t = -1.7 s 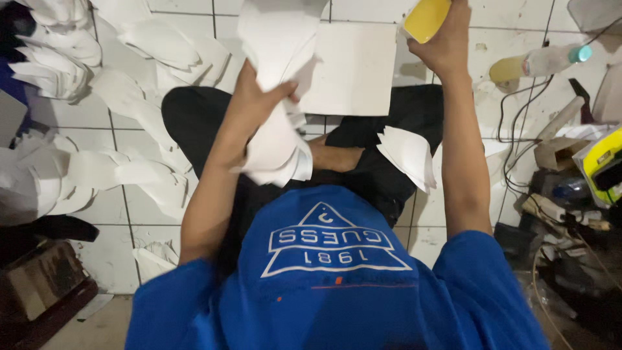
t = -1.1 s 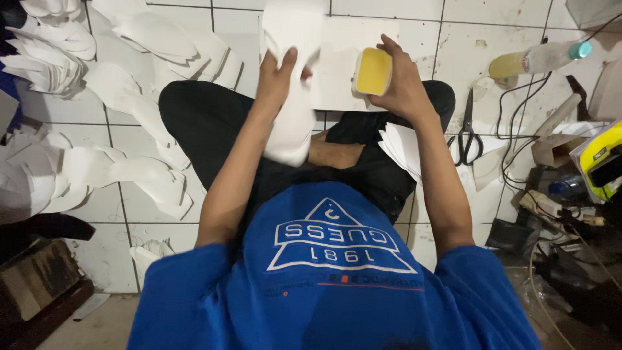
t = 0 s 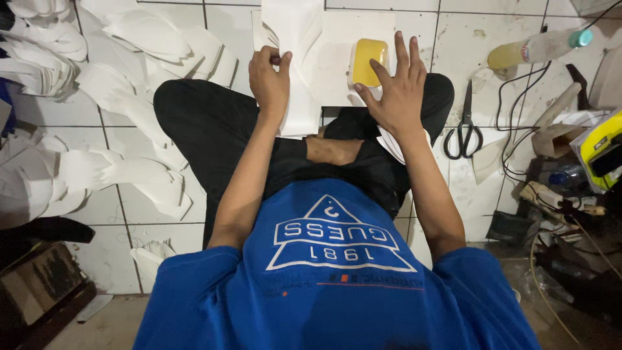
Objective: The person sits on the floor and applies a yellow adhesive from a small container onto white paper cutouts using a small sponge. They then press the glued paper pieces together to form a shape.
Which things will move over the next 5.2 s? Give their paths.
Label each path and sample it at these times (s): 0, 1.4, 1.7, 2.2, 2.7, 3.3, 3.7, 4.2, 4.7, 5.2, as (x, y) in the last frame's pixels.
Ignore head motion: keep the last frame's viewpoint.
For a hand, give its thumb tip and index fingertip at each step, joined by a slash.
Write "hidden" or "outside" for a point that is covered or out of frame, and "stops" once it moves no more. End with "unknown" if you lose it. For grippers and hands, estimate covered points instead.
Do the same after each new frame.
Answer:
stack of long white paper cutouts: (296, 60) hidden (279, 73) stops
long narrow-waisted white paper cutout: hidden (278, 83) (306, 119) (315, 131) (309, 125) (294, 113) (296, 100) (300, 105) (301, 106) (318, 132)
left hand: (287, 55)/(280, 59) (292, 120)/(288, 99) (314, 143)/(315, 130) (318, 157)/(318, 148) (316, 151)/(319, 146) (305, 129)/(304, 132) (320, 147)/(320, 133) (317, 140)/(323, 133) (309, 123)/(313, 120) (320, 141)/(320, 126)
right hand: (357, 83)/(370, 63) (382, 112)/(382, 106) (374, 140)/(371, 123) (366, 141)/(362, 126) (363, 147)/(348, 126) (357, 178)/(339, 161) (339, 152)/(370, 106) (348, 150)/(339, 109) (347, 168)/(326, 143) (330, 153)/(348, 120)

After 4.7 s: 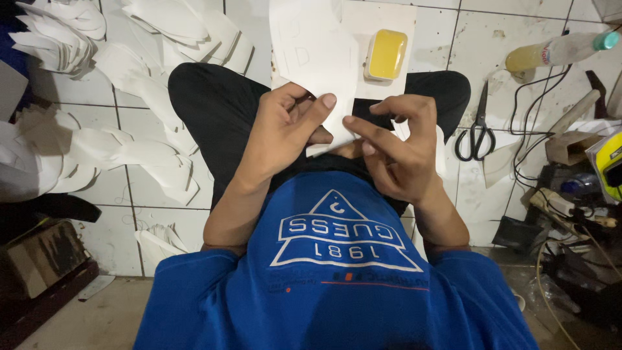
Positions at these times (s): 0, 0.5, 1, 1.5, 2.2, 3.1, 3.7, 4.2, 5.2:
long narrow-waisted white paper cutout: (323, 83) (339, 109) (339, 101) (323, 97) (322, 92) (328, 102) (327, 101) (321, 89) (289, 75)
left hand: (330, 99)/(334, 99) (340, 117)/(341, 104) (337, 113)/(339, 99) (317, 95)/(318, 80) (319, 106)/(319, 71) (332, 105)/(343, 74) (325, 92)/(328, 58) (317, 85)/(314, 48) (281, 62)/(283, 45)
right hand: (368, 143)/(347, 118) (350, 131)/(371, 97) (356, 109)/(350, 101) (425, 75)/(416, 70) (390, 76)/(390, 66) (352, 111)/(343, 99) (352, 133)/(347, 130) (373, 143)/(371, 145) (439, 143)/(461, 131)

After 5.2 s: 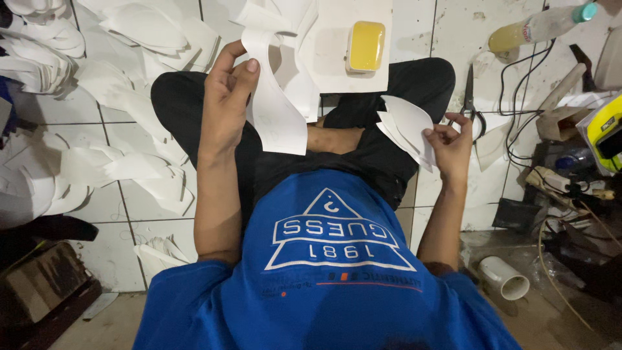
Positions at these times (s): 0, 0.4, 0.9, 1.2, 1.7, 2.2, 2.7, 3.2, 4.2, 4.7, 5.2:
long narrow-waisted white paper cutout: (264, 76) (288, 79) (287, 80) (306, 92) (318, 105) (325, 112) (327, 114) (325, 115) (330, 93) stops
curved pointed white paper cutout: (410, 126) (383, 129) (379, 174) (387, 151) (356, 132) (354, 133) (355, 131) (354, 132) (343, 141) (334, 148) (328, 153)
left hand: (254, 63)/(255, 46) (280, 84)/(281, 64) (266, 81)/(282, 50) (301, 109)/(304, 77) (311, 127)/(321, 106) (317, 142)/(325, 116) (328, 151)/(325, 115) (325, 143)/(326, 120) (330, 145)/(317, 133) (331, 141)/(313, 138) (330, 138)/(320, 136)
right hand: (427, 131)/(447, 117) (416, 124)/(448, 78) (395, 174)/(385, 112) (413, 121)/(413, 72) (357, 115)/(406, 54) (357, 120)/(400, 61) (356, 120)/(403, 67) (354, 124)/(401, 69) (340, 137)/(382, 95) (347, 140)/(389, 102) (358, 135)/(397, 105)

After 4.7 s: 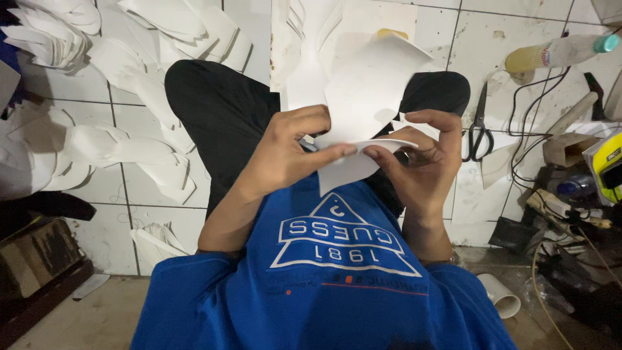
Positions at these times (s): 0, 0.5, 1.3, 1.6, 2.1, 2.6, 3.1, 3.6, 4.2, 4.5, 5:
long narrow-waisted white paper cutout: (362, 102) (359, 102) (351, 100) (347, 89) (342, 74) (333, 100) (332, 127) (334, 132) (332, 139) (340, 139) (343, 144)
curved pointed white paper cutout: (358, 157) (349, 160) (347, 156) (346, 145) (349, 123) (357, 104) (362, 95) (363, 92) (364, 96) (367, 94) (369, 95)
left hand: (353, 149)/(336, 145) (351, 146)/(340, 142) (352, 140)/(342, 121) (358, 124)/(348, 102) (352, 106)/(332, 116) (349, 105)/(308, 116) (344, 90)/(308, 115) (342, 87)/(315, 114) (344, 100)/(321, 114) (342, 94)/(331, 114) (351, 100)/(325, 116)
right hand: (367, 149)/(413, 115) (377, 145)/(420, 119) (372, 126)/(399, 97) (373, 109)/(394, 85) (361, 90)/(387, 52) (348, 83)/(378, 38) (356, 98)/(389, 47) (353, 105)/(385, 50) (355, 104)/(389, 47) (360, 100)/(377, 56) (357, 107)/(390, 43)

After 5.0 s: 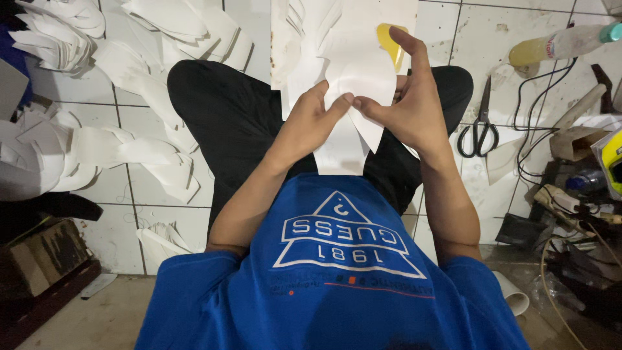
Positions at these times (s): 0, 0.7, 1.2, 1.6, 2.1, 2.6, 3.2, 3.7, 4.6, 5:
long narrow-waisted white paper cutout: (342, 138) (346, 139) (339, 126) (341, 125) (340, 133) (340, 131) (348, 127) (350, 130) (371, 61) (377, 58)
curved pointed white paper cutout: (367, 87) (357, 79) (346, 67) (344, 73) (344, 78) (343, 78) (354, 75) (346, 69) (355, 120) (353, 116)
left hand: (350, 94)/(324, 110) (339, 81)/(328, 96) (327, 68)/(318, 84) (336, 93)/(331, 99) (326, 88)/(302, 112) (329, 83)/(328, 80) (341, 76)/(335, 83) (349, 83)/(339, 85) (346, 122)/(335, 117) (343, 111)/(337, 108)
right hand: (355, 100)/(387, 35) (364, 109)/(391, 45) (363, 102)/(386, 54) (343, 106)/(369, 60) (346, 114)/(378, 61) (346, 120)/(371, 68) (352, 112)/(376, 66) (360, 106)/(379, 80) (357, 101)/(359, 84) (355, 92)/(371, 77)

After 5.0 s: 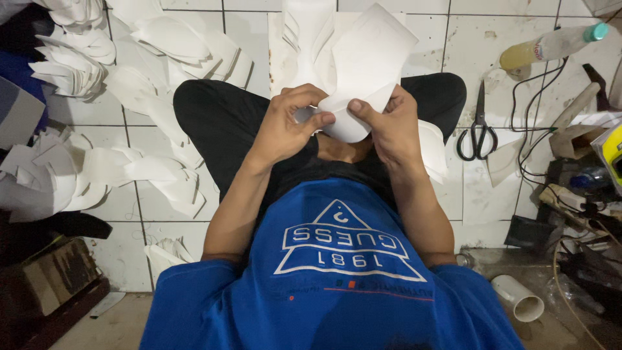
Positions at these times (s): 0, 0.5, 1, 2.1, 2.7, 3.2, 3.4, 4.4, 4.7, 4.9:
long narrow-waisted white paper cutout: (367, 66) (366, 70) (357, 74) (351, 61) (337, 130) (335, 122) (333, 130) (331, 130) (344, 131) (384, 116)
curved pointed white paper cutout: (348, 122) (351, 121) (352, 119) (358, 107) (361, 100) (336, 85) (334, 77) (354, 90) (362, 86) (394, 76)
left hand: (338, 117)/(332, 115) (335, 116)/(325, 113) (339, 117)/(319, 122) (343, 110)/(327, 112) (347, 111)/(325, 122) (341, 95)/(324, 106) (334, 92)/(325, 100) (341, 74)/(336, 85) (357, 62)/(350, 76) (329, 32)/(355, 49)
right hand: (349, 99)/(364, 85) (364, 102)/(381, 87) (372, 92)/(388, 86) (351, 85)/(351, 76) (349, 82)/(347, 67) (336, 110)/(344, 92) (341, 111)/(350, 106) (344, 143)/(351, 123) (360, 137)/(363, 112) (409, 82)/(415, 59)

